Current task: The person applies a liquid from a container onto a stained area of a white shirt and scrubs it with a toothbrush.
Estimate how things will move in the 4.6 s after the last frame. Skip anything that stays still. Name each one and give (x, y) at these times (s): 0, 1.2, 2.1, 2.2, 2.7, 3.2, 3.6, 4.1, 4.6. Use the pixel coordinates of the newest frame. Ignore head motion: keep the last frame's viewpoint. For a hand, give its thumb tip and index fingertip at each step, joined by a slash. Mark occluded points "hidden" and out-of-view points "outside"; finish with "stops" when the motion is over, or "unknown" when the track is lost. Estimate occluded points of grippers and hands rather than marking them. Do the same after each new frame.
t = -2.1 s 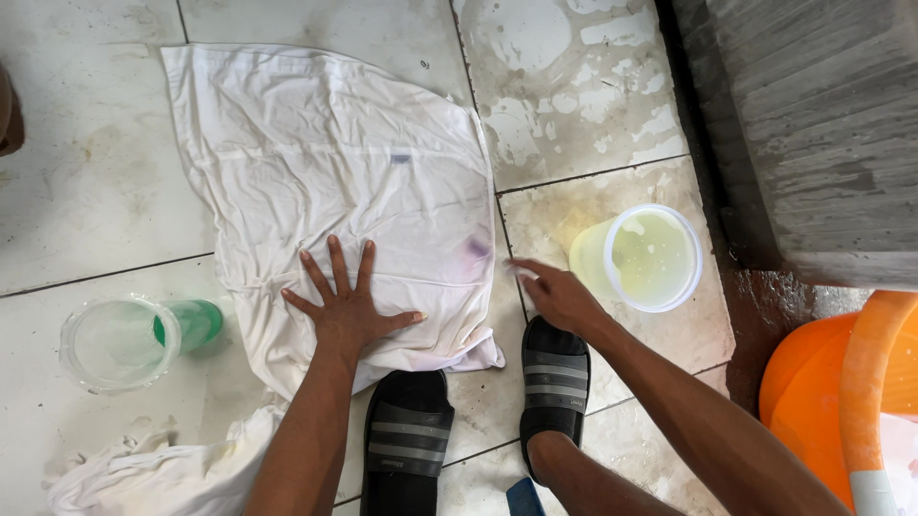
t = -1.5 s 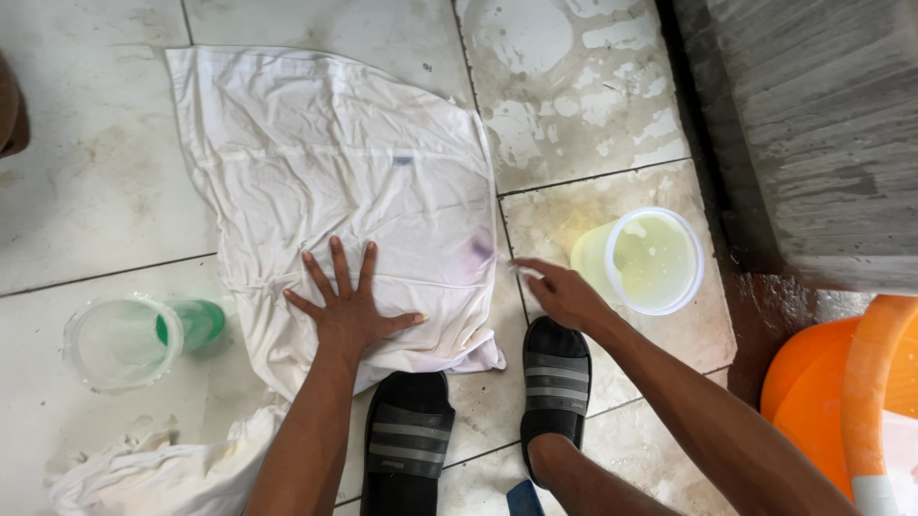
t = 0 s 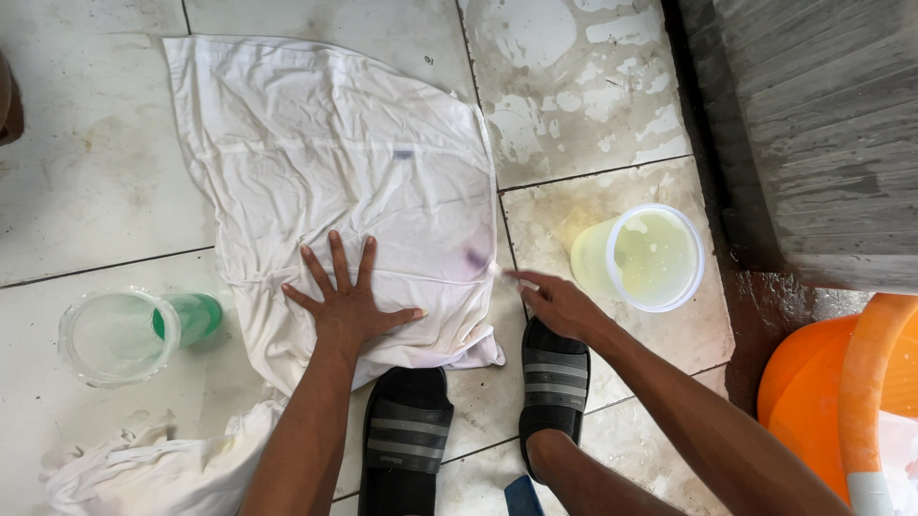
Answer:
toothbrush with purple head and clear handle: (499, 271) (495, 292) (497, 287) (504, 270) (497, 286) (496, 283) (512, 259) (498, 283) (527, 270)
right hand: (528, 282)/(510, 266) (527, 296)/(509, 283) (526, 290)/(509, 279) (527, 288)/(510, 280) (524, 293)/(507, 285) (522, 283)/(506, 274) (527, 281)/(513, 273) (522, 293)/(506, 285) (560, 280)/(539, 273)

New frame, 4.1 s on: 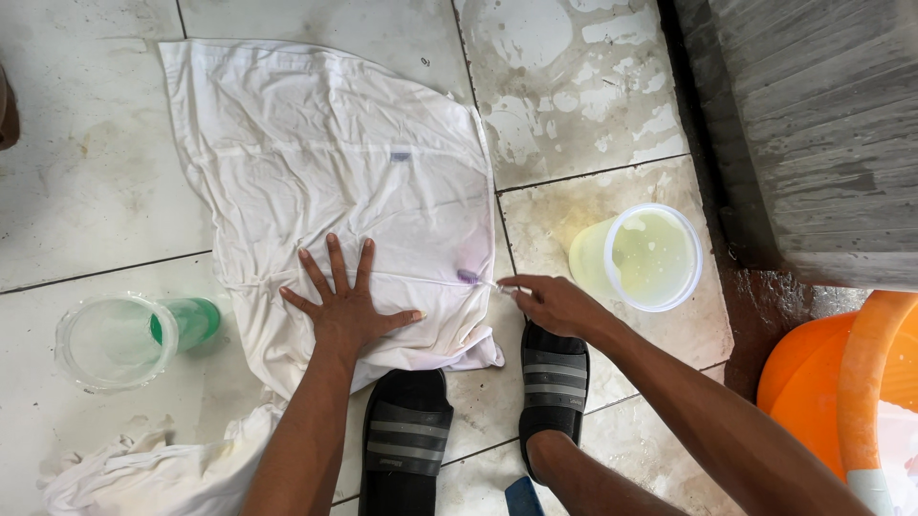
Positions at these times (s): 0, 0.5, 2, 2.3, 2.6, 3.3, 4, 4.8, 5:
toothbrush with purple head and clear handle: (495, 285) (524, 272) (561, 260) (511, 268) (504, 274) (504, 261) (498, 281) (492, 289) (500, 278)
right hand: (520, 295)/(503, 287) (557, 282)/(536, 275) (593, 279)/(579, 280) (534, 283)/(525, 284) (524, 292)/(517, 291) (523, 282)/(516, 279) (521, 289)/(514, 290) (522, 296)/(502, 281) (526, 290)/(505, 271)

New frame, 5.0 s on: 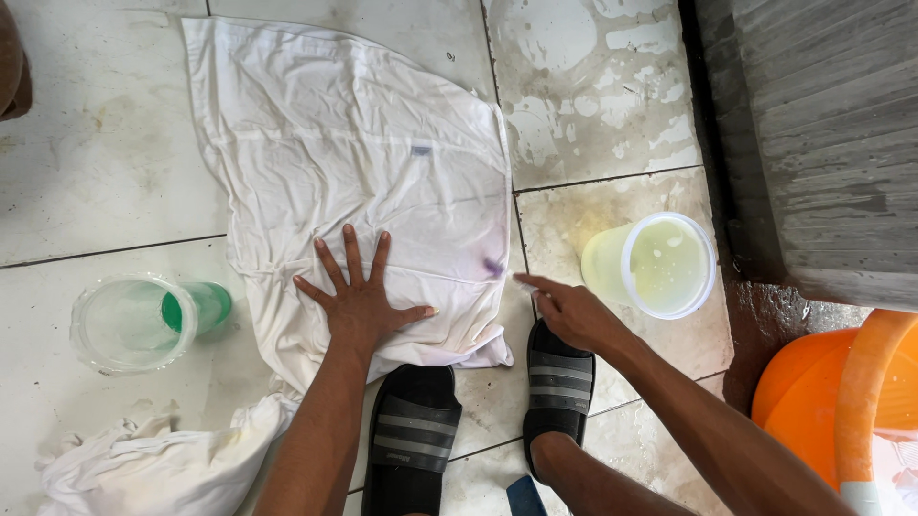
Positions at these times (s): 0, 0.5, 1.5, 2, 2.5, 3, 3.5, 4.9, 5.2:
toothbrush with purple head and clear handle: (515, 280) (521, 271) (506, 288) (511, 280) (525, 263) (510, 267) (500, 276) (501, 288) (505, 285)
right hand: (541, 293)/(520, 272) (542, 292)/(521, 267) (536, 306)/(512, 282) (541, 294)/(518, 267) (541, 288)/(521, 263) (534, 292)/(511, 269) (526, 291)/(504, 269) (532, 304)/(511, 290) (534, 301)/(512, 289)

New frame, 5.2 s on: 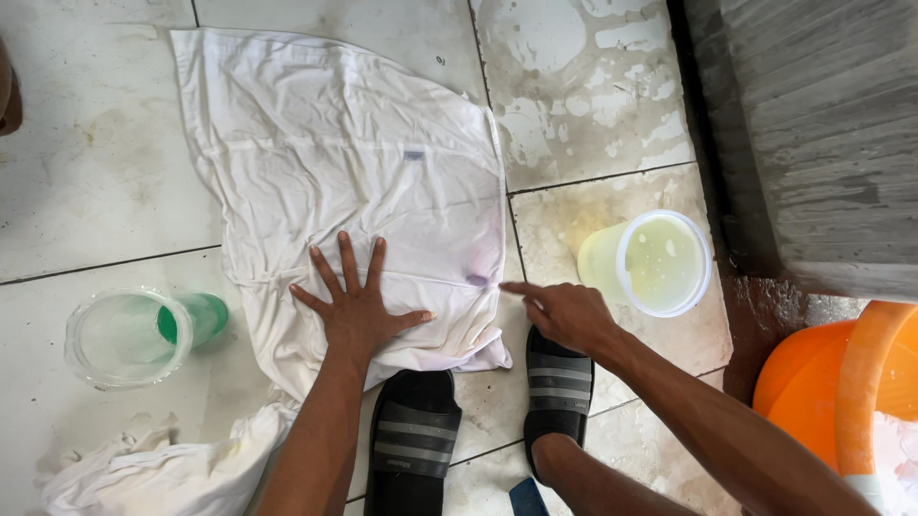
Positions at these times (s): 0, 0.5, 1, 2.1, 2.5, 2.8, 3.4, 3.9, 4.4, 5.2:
toothbrush with purple head and clear handle: (501, 288) (501, 288) (499, 290) (498, 292) (509, 274) (513, 269) (512, 268) (498, 285) (506, 273) (514, 264)
right hand: (530, 303)/(508, 292) (532, 303)/(511, 291) (531, 299)/(509, 281) (530, 302)/(506, 283) (530, 299)/(506, 281) (532, 294)/(510, 275) (530, 294)/(509, 276) (527, 302)/(503, 285) (533, 287)/(514, 271) (534, 285)/(514, 270)

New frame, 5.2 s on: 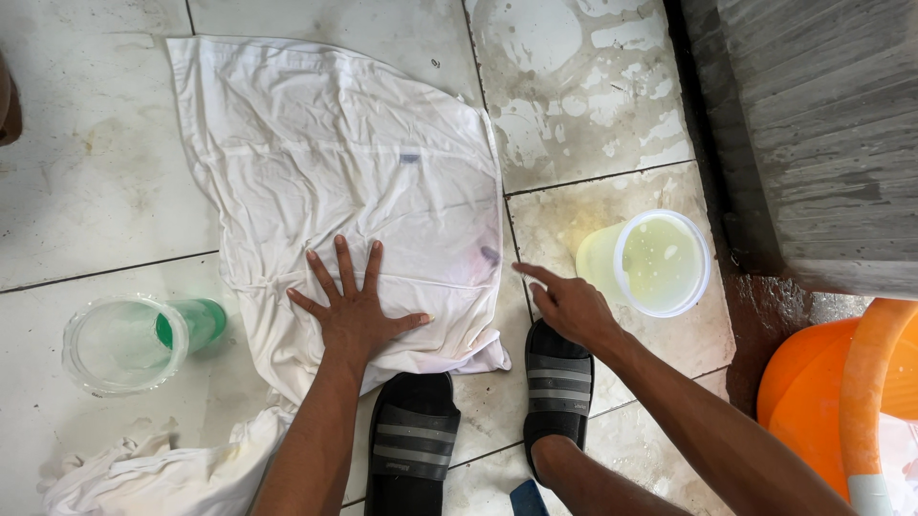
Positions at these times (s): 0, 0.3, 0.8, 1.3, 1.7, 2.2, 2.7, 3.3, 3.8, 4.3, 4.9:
toothbrush with purple head and clear handle: (514, 268) (516, 267) (503, 272) (499, 290) (502, 280) (505, 279) (514, 271) (510, 275) (515, 269) (510, 280) (506, 276)

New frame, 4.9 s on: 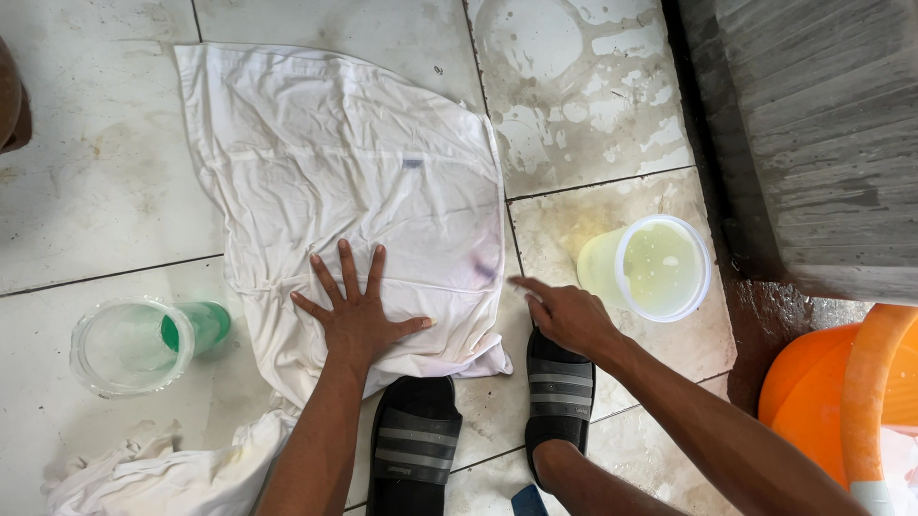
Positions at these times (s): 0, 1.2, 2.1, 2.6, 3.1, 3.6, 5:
toothbrush with purple head and clear handle: (508, 281) (511, 272) (504, 291) (505, 291) (493, 298) (487, 296) (501, 293)
right hand: (530, 301)/(509, 290) (529, 292)/(510, 281) (525, 314)/(505, 293) (529, 318)/(509, 292) (520, 309)/(499, 292) (516, 312)/(492, 295) (523, 316)/(499, 295)

